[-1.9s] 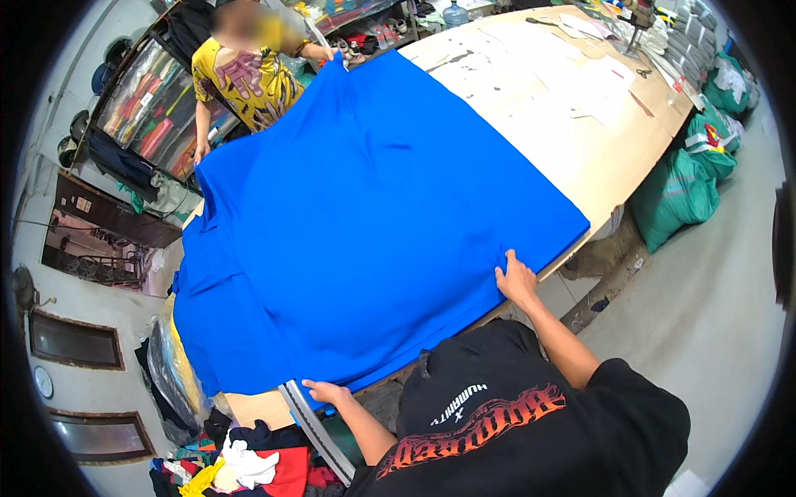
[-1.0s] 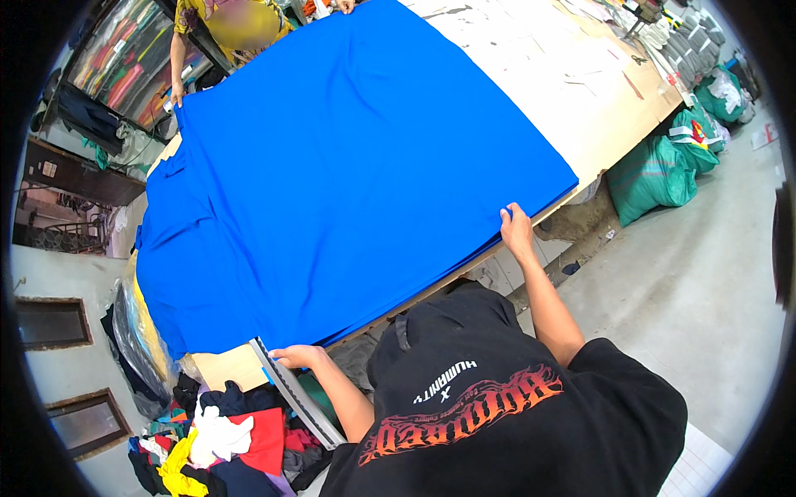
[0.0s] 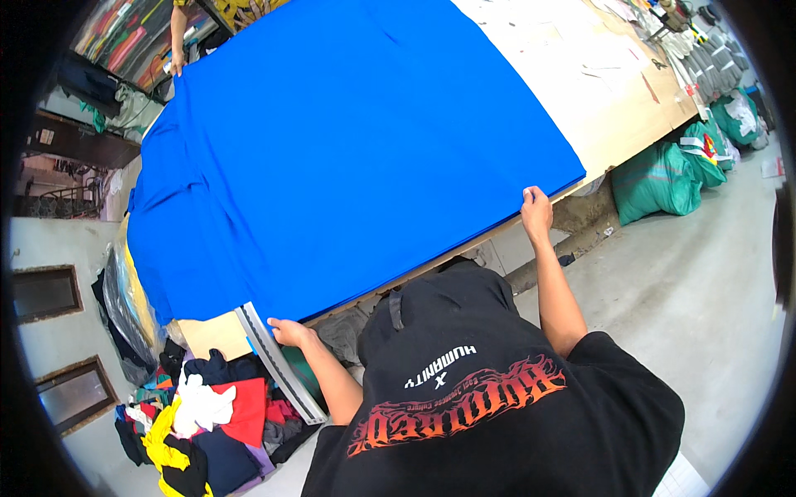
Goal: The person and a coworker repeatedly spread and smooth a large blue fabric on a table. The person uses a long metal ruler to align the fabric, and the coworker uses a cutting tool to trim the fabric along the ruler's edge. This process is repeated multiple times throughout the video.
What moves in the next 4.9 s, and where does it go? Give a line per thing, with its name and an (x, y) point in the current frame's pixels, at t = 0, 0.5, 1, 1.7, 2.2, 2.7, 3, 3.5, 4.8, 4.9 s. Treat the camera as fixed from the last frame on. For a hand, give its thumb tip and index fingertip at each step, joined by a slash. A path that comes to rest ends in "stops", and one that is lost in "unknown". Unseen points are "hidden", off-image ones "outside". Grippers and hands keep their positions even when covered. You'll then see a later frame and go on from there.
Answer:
large blue fabric: (342, 155) (341, 160) (347, 143) (383, 120) (367, 115) (366, 114) (325, 141) (291, 174) (273, 200) (275, 198)
left hand: (268, 320)/(275, 322) (264, 330)/(269, 332) (269, 325)/(270, 329) (519, 313)/(532, 293) (512, 243)/(517, 234) (351, 202)/(354, 197) (303, 281)/(292, 275) (235, 297)/(248, 304) (239, 335)/(251, 332) (239, 335)/(251, 332)
right hand: (527, 190)/(528, 191) (537, 189)/(538, 191) (530, 193)/(531, 196) (491, 150)/(491, 140) (435, 91)/(441, 91) (446, 84)/(450, 86) (433, 110)/(432, 93) (431, 166)/(436, 142) unknown

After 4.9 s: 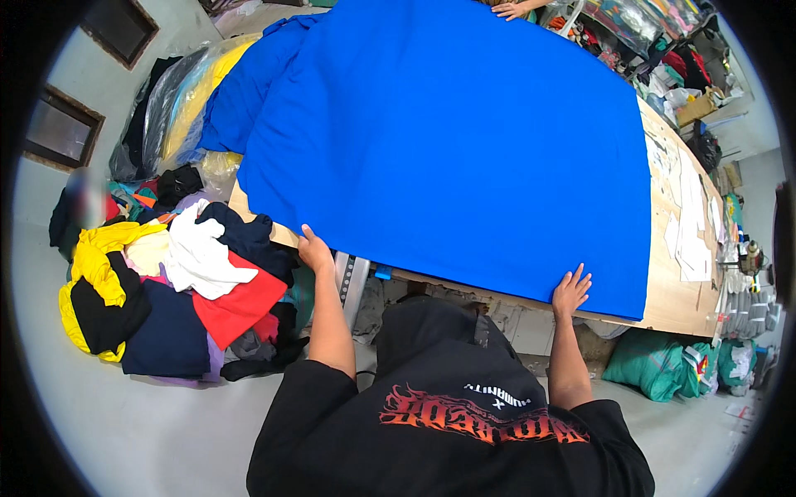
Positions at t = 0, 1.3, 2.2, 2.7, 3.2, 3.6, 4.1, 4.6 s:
large blue fabric: (442, 149) (468, 158) (464, 142) stops
electric fabric cutter: outside outside outside outside outside outside outside (325, 308)
left hand: (302, 226)/(310, 232) (295, 228)/(304, 232) (475, 235)/(469, 211) (463, 230)/(453, 210) unknown

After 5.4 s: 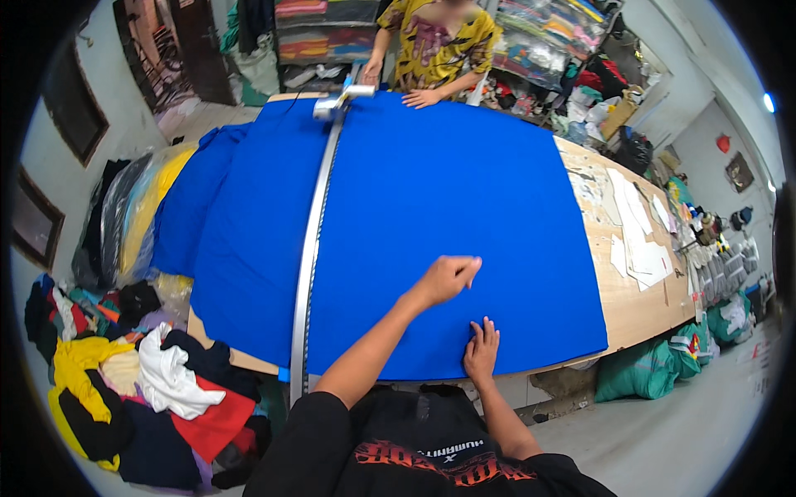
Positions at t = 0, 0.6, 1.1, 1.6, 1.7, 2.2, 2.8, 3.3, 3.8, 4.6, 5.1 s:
large blue fabric: (398, 230) (398, 230) (398, 230) (398, 230) (398, 230) (398, 230) (253, 201) (391, 204) (419, 204) (459, 199) (456, 201)
long metal ruler rail: (311, 236) (311, 261) (305, 273) (299, 286) (303, 282) (490, 401) stops
left hand: (475, 263)/(464, 282) (284, 427)/(296, 437) (276, 434)/(291, 449) (273, 436)/(288, 452) (274, 434)/(288, 451) (268, 386)/(266, 386) (272, 298)/(276, 301) (556, 360)/(544, 365) (513, 285)/(512, 278) (434, 274)/(411, 279) (414, 244)/(410, 249)
right hand: (474, 342)/(476, 325) (356, 334)/(357, 311) (321, 352)/(313, 335) (328, 294)/(329, 274) (326, 302)/(323, 282) (418, 341)/(419, 321) (501, 349)/(503, 334) (543, 326)/(522, 330) (670, 303)/(657, 293) (630, 303)/(622, 302) (580, 335)/(583, 334)

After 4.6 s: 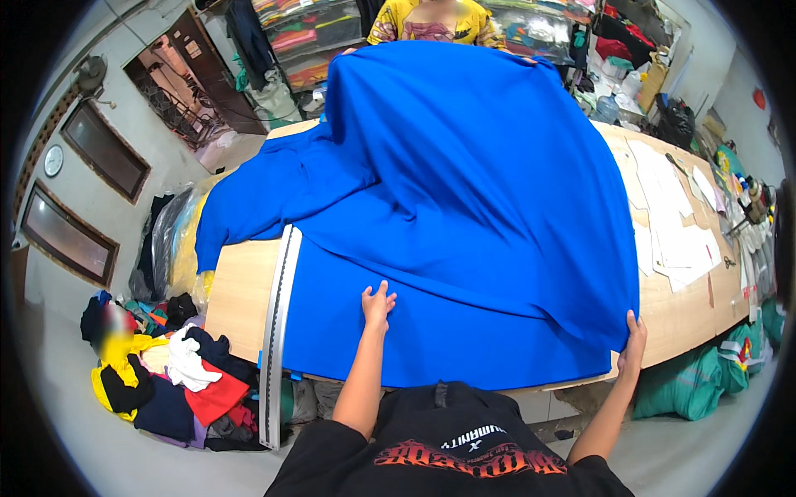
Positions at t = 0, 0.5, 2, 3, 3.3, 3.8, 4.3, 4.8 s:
large blue fabric: (454, 199) (460, 200) (479, 254) (459, 285) (455, 277) (451, 277) (441, 271) (428, 265)
left hand: (383, 281)/(370, 286) (369, 253)/(371, 258) (265, 335)/(268, 331) (268, 359)/(271, 362) (280, 358)/(287, 366) (285, 358)/(290, 367) (287, 357)/(290, 365) (336, 334)/(334, 332)
right hand: (631, 311)/(624, 308) (580, 347)/(589, 345) (629, 340)/(628, 342) (615, 353)/(616, 357) (613, 354)/(614, 358) (610, 356)/(611, 358) (612, 358)/(615, 356) (604, 339)/(613, 334)

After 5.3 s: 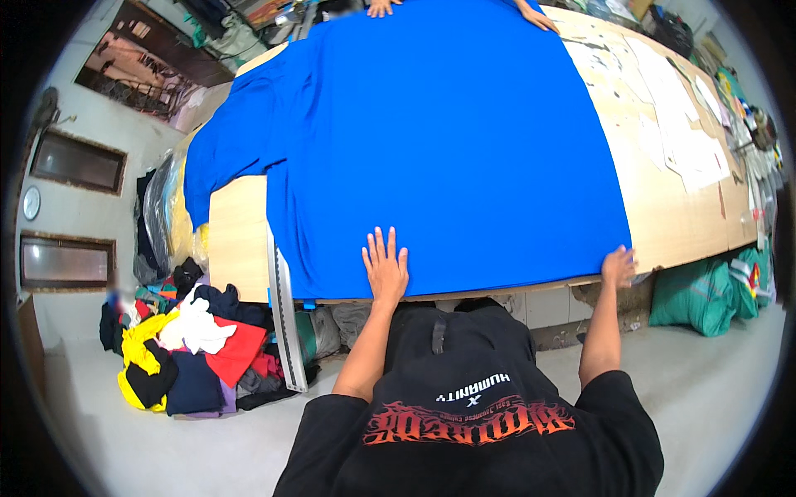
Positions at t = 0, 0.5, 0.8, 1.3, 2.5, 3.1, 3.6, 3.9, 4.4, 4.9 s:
large blue fabric: (423, 149) (423, 149) (409, 153) (406, 161) (375, 175) (367, 163) (368, 163) (366, 156) stops
right hand: (623, 248)/(635, 249) (482, 227)/(494, 209) (406, 251)/(412, 229) stops

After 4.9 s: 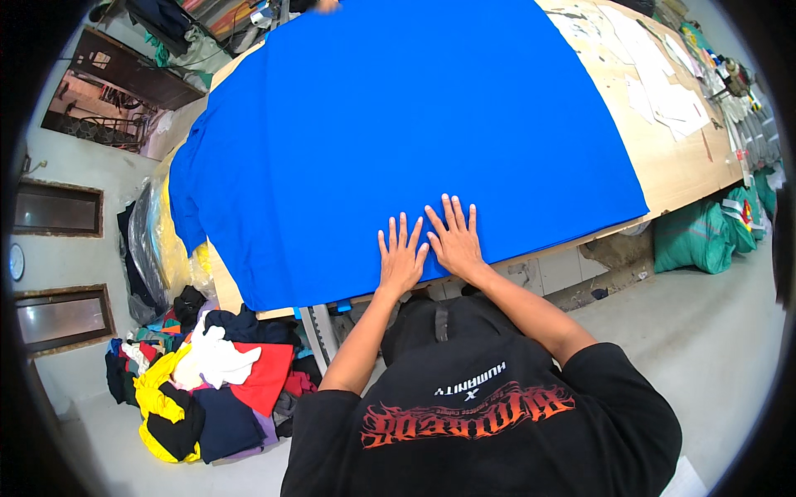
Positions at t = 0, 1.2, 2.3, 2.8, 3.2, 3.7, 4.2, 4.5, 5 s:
long metal ruler rail: (320, 335) (320, 335) (320, 335) (320, 335) (320, 335) (320, 335) (283, 189) (272, 202) (272, 208)
electric fabric cutter: hidden (249, 22) (293, 341) (288, 337) (223, 17) stops
left hand: (425, 247)/(416, 220) (447, 275)/(422, 221) (299, 372)/(316, 371) (304, 368)/(318, 364) (273, 139)/(285, 133) (334, 256)/(336, 249) (319, 350)/(334, 357) (307, 359)/(327, 369) (304, 362)/(325, 373)
right hand: (432, 236)/(430, 208) (441, 269)/(434, 219) unknown

